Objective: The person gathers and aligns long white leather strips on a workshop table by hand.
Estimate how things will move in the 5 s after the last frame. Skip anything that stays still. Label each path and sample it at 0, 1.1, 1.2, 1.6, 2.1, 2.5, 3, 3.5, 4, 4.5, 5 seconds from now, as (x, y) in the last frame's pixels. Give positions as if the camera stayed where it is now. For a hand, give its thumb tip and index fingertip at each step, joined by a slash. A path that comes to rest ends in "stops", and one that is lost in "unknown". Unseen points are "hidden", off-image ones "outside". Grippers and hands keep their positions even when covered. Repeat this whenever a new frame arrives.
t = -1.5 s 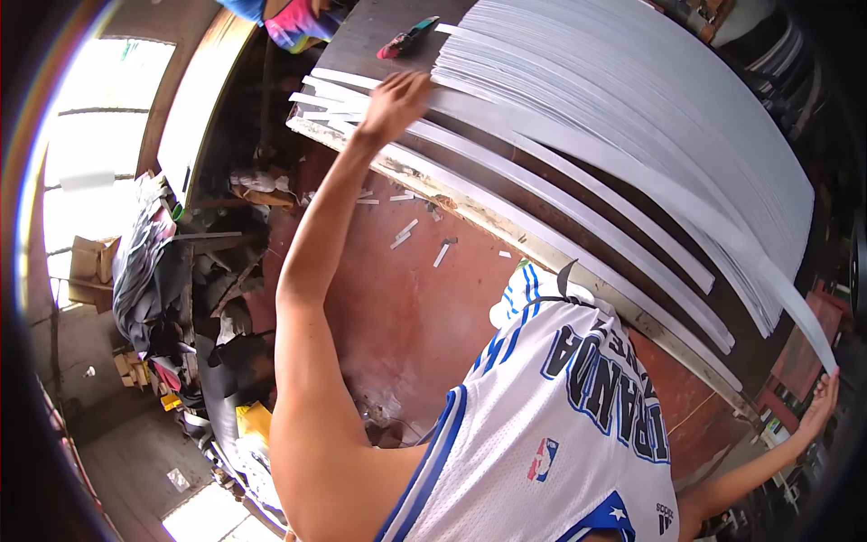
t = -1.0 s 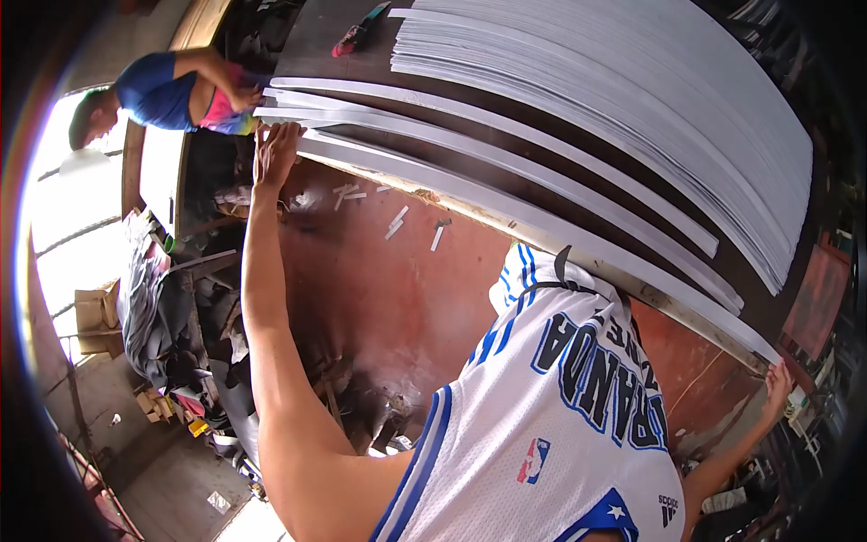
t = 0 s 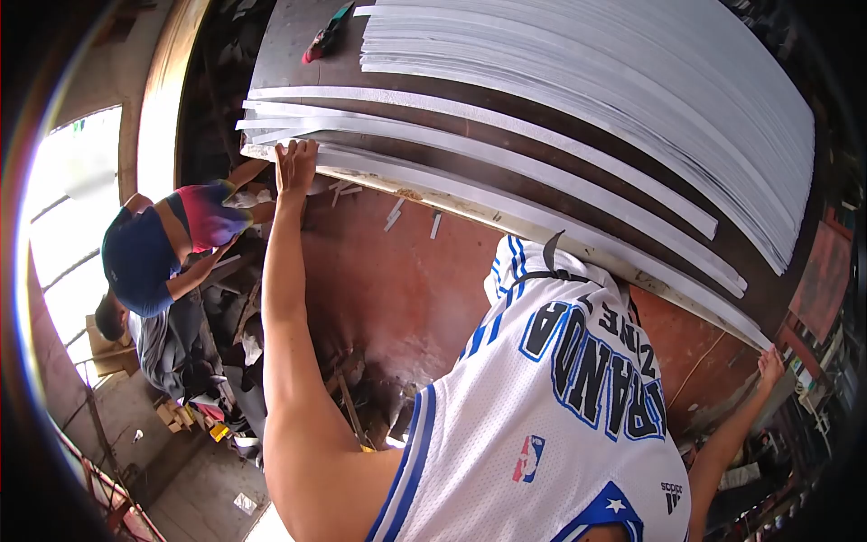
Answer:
long white leather strip: (531, 211) (599, 241) (608, 244) (605, 235) (641, 235) (650, 252) (645, 250) (623, 235) (529, 195) (522, 194) (537, 205)
left hand: (316, 147)/(309, 148) (395, 180)/(407, 159) (394, 178)/(405, 158) (460, 155)/(464, 131) (710, 291)/(721, 278) (705, 286)/(713, 276) (700, 280)/(704, 271) (695, 272)/(700, 265) (685, 285)/(700, 259) (615, 245)/(646, 227) (478, 205)/(507, 194)
right hand: (773, 344)/(769, 345) (763, 338)/(760, 336) (761, 336)/(759, 335) (752, 321)/(746, 321) (745, 300)/(738, 296) (732, 293)/(726, 289) (724, 296)/(722, 294) (726, 287)/(719, 289) (723, 286)/(717, 287) (726, 291)/(722, 288) (727, 295)/(725, 297)

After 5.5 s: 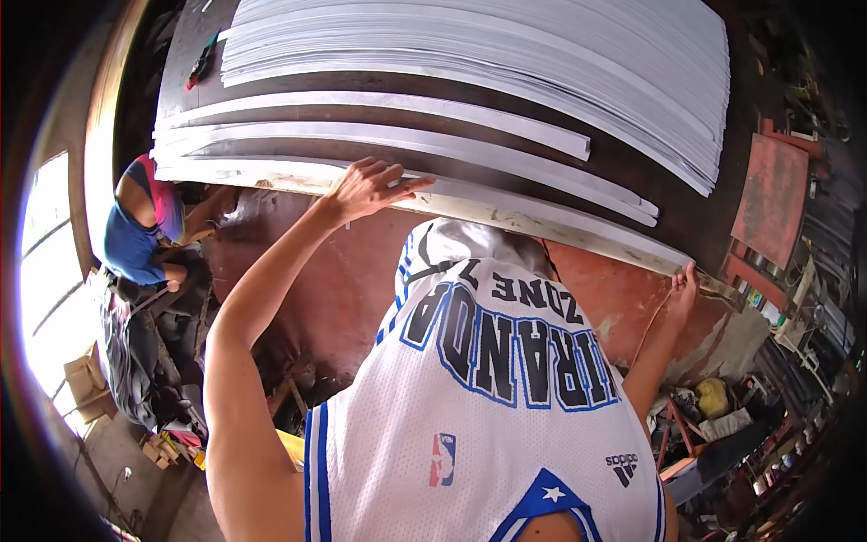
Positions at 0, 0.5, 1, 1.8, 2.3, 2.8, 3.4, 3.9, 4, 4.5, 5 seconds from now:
long white leather strip: (467, 192) (445, 187) (442, 190) (445, 192) (440, 191) (446, 186) (412, 161) (405, 150) (413, 152) (448, 180) (482, 191)
left hand: (410, 199)/(436, 179) (289, 184)/(305, 162) (231, 181)/(241, 154) (202, 181)/(201, 166) (212, 175)/(213, 155) (256, 175)/(261, 153) (247, 162)/(251, 155) (237, 163)/(238, 157) (241, 162)/(244, 155) (314, 167)/(319, 157) (294, 171)/(300, 154)
right hand: (692, 263)/(690, 264) (693, 264)/(689, 262) (697, 268)/(692, 266) (695, 266)/(691, 263) (711, 276)/(706, 275) (603, 224)/(612, 212) (525, 218)/(519, 194) (523, 219)/(518, 198) (523, 217)/(519, 195) (532, 217)/(529, 190) (578, 232)/(582, 220)

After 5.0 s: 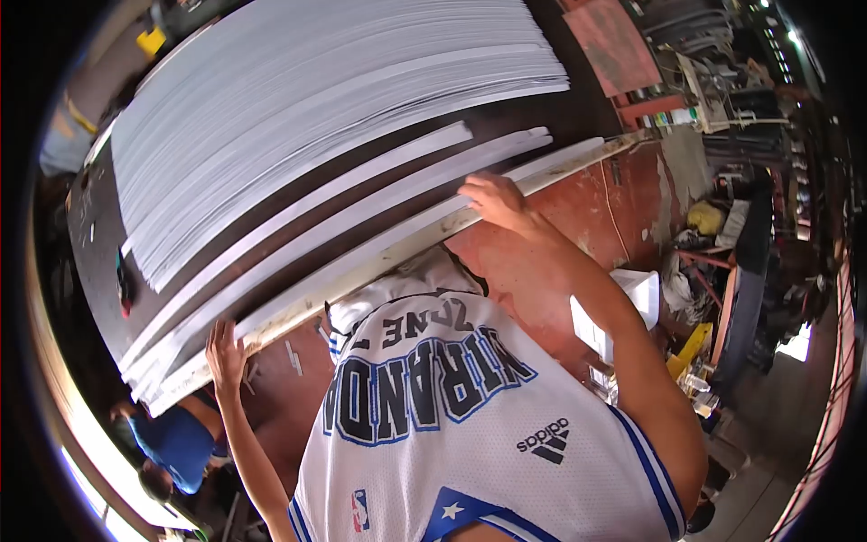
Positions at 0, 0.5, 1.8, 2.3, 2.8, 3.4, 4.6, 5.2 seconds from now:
long white leather strip: (386, 240) (362, 242) (366, 280) stops
long white leather strip: hidden hidden (238, 289) (231, 290) (271, 248) (265, 269) (386, 200) (397, 189)
left hand: (236, 340)/(229, 324) (262, 333)/(246, 304) (364, 188)/(363, 188) (342, 207)/(339, 208) (228, 298)/(229, 289) (170, 366)/(171, 368) (162, 415)/(155, 410) (159, 430)/(156, 429)
right hand: (470, 206)/(465, 195) (525, 180)/(513, 158) (407, 161)/(406, 147) (435, 143)/(438, 141) (605, 76)/(600, 71) (707, 68)/(700, 64) (621, 51)/(616, 48) (637, 54)/(612, 46)

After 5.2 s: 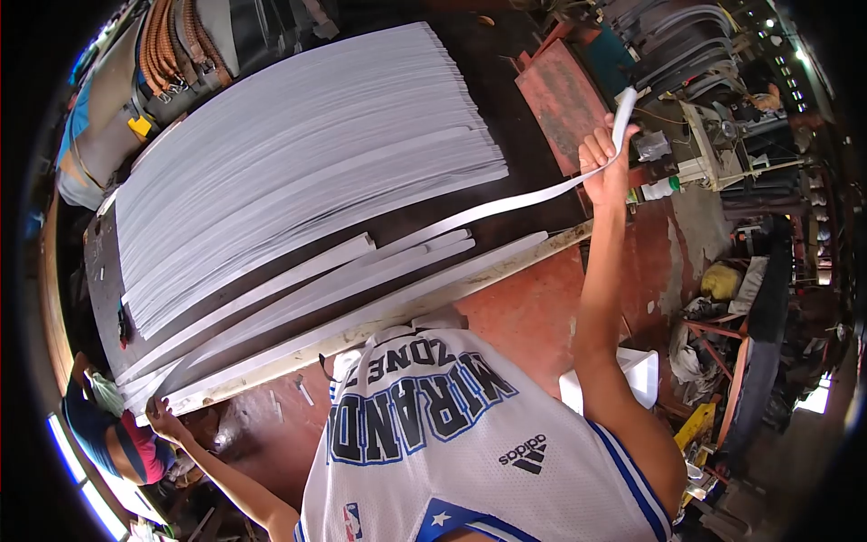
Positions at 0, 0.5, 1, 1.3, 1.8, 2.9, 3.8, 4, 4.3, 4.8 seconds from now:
long white leather strip: (373, 256) (331, 278) (299, 292) (325, 277) (286, 311) (273, 265) (261, 290) (256, 288) (226, 301) (226, 301)
left hand: (155, 397)/(152, 395) (124, 397)/(117, 394) (161, 334)/(152, 321) (277, 270)/(270, 262) (308, 299)/(312, 299) (110, 398)/(111, 401) (98, 433)/(97, 436) (93, 416)/(92, 418) (142, 342)/(140, 337) (347, 269)/(347, 261)
right hand: (635, 129)/(607, 121) (603, 120)/(609, 116) (521, 137)/(520, 132) (367, 215)/(362, 201) (452, 124)/(447, 124) (562, 147)/(563, 147) (493, 185)/(496, 187) (491, 184)/(495, 185) (507, 181)/(510, 180) (509, 211)/(501, 196)

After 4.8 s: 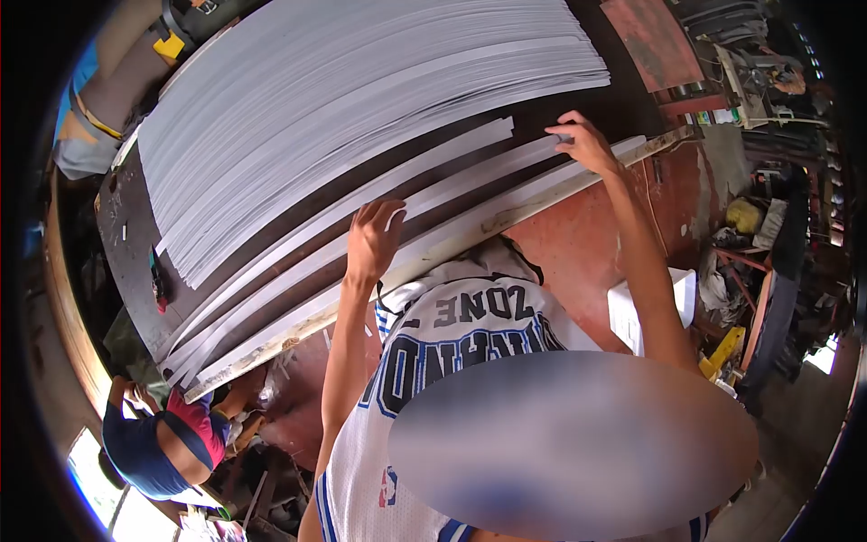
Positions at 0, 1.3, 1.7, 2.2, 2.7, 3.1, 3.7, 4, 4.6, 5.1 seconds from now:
bunch of white leather strips: (339, 249) (335, 259) (338, 258) (338, 265) (343, 269) (341, 258) (346, 270) (331, 264) (324, 266) (328, 278)
left hand: (400, 213)/(399, 205) (437, 192)/(438, 183) (451, 169)/(452, 156) (448, 173)/(444, 162) (454, 176)/(454, 161) (452, 170)/(449, 154) (450, 176)/(452, 167) (430, 172)/(432, 157) (421, 173)/(423, 158) (419, 170)/(426, 157)
right hand: (561, 148)/(552, 133) (494, 172)/(483, 165) (506, 170)/(502, 155) (507, 158)/(507, 148) (505, 152)/(498, 144) (511, 170)/(506, 151) (492, 176)/(485, 153) (479, 188)/(477, 175) (459, 193)/(456, 182) (446, 169)/(450, 124)

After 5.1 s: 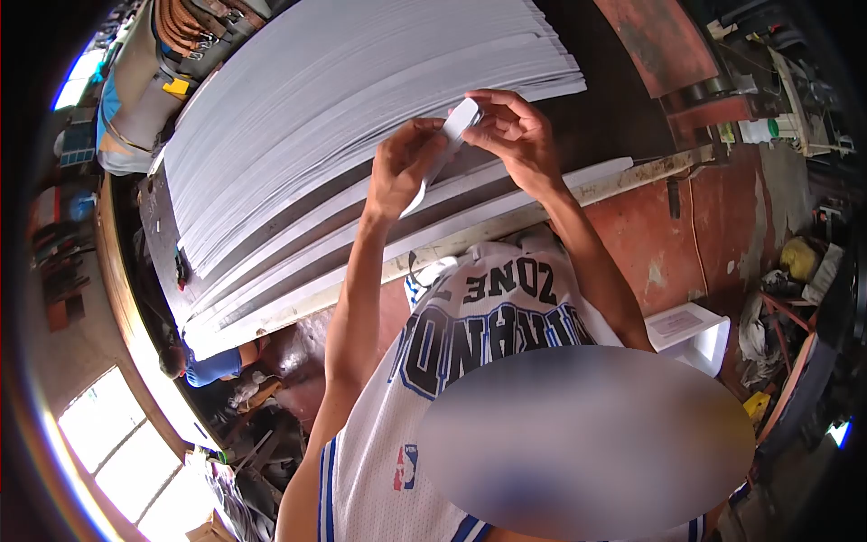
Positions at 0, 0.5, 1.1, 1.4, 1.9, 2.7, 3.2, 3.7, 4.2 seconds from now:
bunch of white leather strips: (341, 236) (320, 253) (319, 250) (313, 256) stops
right hand: (465, 135)/(467, 93) (447, 134)/(453, 98) (473, 139)/(485, 104) (465, 145)/(474, 106) (476, 135)/(484, 104) (466, 131)/(470, 96) (469, 126)/(481, 99) (474, 122)/(485, 91) (467, 121)/(471, 93)

